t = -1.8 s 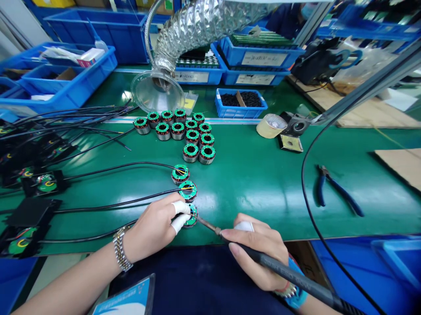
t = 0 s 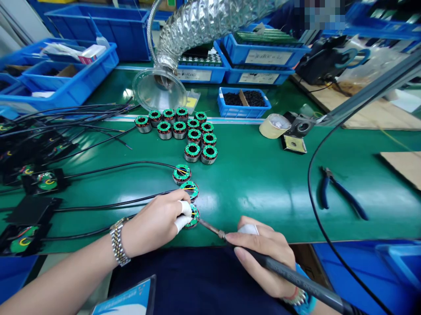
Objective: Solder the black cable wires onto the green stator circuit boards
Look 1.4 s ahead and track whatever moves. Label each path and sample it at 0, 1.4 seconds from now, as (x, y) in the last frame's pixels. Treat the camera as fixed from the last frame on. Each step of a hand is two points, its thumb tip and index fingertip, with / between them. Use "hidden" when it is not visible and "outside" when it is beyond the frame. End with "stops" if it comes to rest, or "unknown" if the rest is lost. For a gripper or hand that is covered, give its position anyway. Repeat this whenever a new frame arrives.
soldering iron: (270, 263) (306, 245)
right hand: (240, 246)/(225, 241) (279, 230)/(269, 218)

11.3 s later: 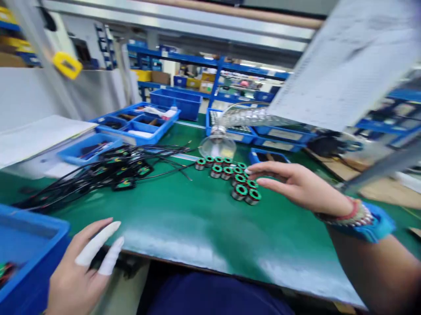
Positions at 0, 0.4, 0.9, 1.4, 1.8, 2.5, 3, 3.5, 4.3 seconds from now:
soldering iron: hidden hidden (338, 191) (330, 204) (275, 205) (267, 218) (268, 214) (263, 202) (265, 203)
green stator: (252, 186) (252, 186) (252, 186) (252, 186) (252, 186) (249, 212) (250, 209) (245, 195) (251, 202)
green stator: (240, 192) (240, 192) (240, 198) (240, 205) (240, 206) (234, 209) (236, 208) (248, 209) (251, 217)
green stator: (253, 197) (253, 197) (256, 198) (254, 231) (254, 231) (254, 231) (254, 231) (254, 231) (243, 239)
left hand: (130, 236)/(130, 216) (227, 207)/(223, 189) (263, 197)/(259, 186) (249, 205)/(246, 192) (242, 187)/(239, 178) (238, 215)/(232, 201) (238, 218)/(234, 198) (243, 220)/(247, 208) (244, 250)/(250, 235)
right hand: (255, 186)/(245, 175) (327, 206)/(336, 208) (336, 183)/(332, 185) (316, 188)/(315, 186) (260, 204)/(262, 192) (250, 218)/(255, 202) (252, 214)/(254, 200) (248, 202)/(253, 189) (250, 203)/(251, 189)

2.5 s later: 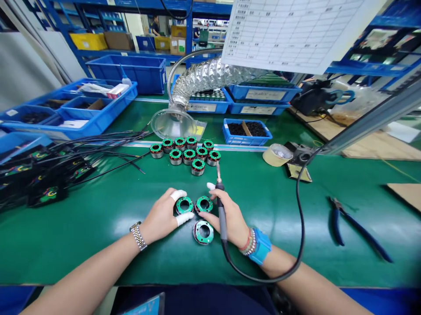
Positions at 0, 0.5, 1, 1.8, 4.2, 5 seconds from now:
soldering iron: (222, 213) (223, 207) (218, 195) (218, 196) hidden (229, 217)
green stator: (204, 206) (204, 204) (193, 190) (198, 206) stops
green stator: (184, 207) (185, 206) (193, 209) (195, 228) stops
green stator: (203, 232) (203, 232) (203, 232) (191, 243) (191, 255) (191, 255)
black cable with housing: hidden hidden hidden hidden (115, 195) (115, 210)
black cable with housing: hidden hidden hidden hidden (146, 197) (99, 223)
black cable with housing: hidden hidden hidden hidden (122, 214) (47, 258)
left hand: (189, 213)/(187, 195) (189, 217)/(188, 192) (190, 221)/(196, 205) (190, 256)/(197, 238) (99, 191)/(107, 189) (134, 191)/(139, 190)
right hand: (203, 215)/(209, 195) (207, 209)/(208, 193) (201, 196)/(205, 179) (203, 196)/(202, 181) unknown

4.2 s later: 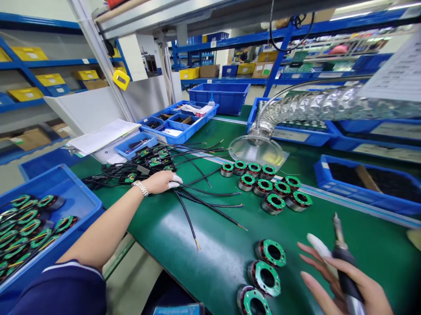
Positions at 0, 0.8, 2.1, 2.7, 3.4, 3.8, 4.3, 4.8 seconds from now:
soldering iron: hidden (333, 299) (320, 264) (324, 266) outside outside outside outside
black cable with housing: (187, 192) (188, 207) (204, 201) (206, 209) stops
black cable with housing: (207, 206) (170, 209) stops
black cable with housing: (184, 210) (139, 216) stops
left hand: (180, 185)/(183, 186) (205, 198)/(207, 198) (267, 231)/(270, 231) (276, 239)/(279, 238) (277, 244)/(274, 245) stops

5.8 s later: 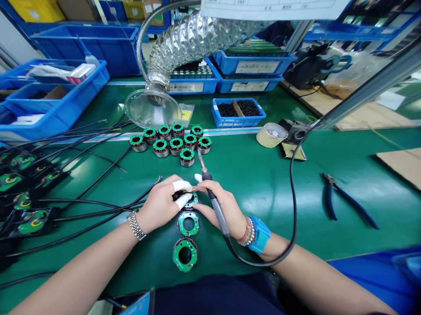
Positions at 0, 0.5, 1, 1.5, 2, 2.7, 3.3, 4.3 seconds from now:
soldering iron: (216, 206) (216, 208) (240, 209) (263, 212) (260, 214) (251, 214) (208, 198) (256, 228)
right hand: (194, 206)/(196, 188) (195, 206)/(196, 190) (216, 198)/(212, 190) (231, 207)/(222, 205) (231, 209)/(222, 207) (224, 205)/(218, 194) (189, 210)/(189, 186) (232, 220)/(221, 215)

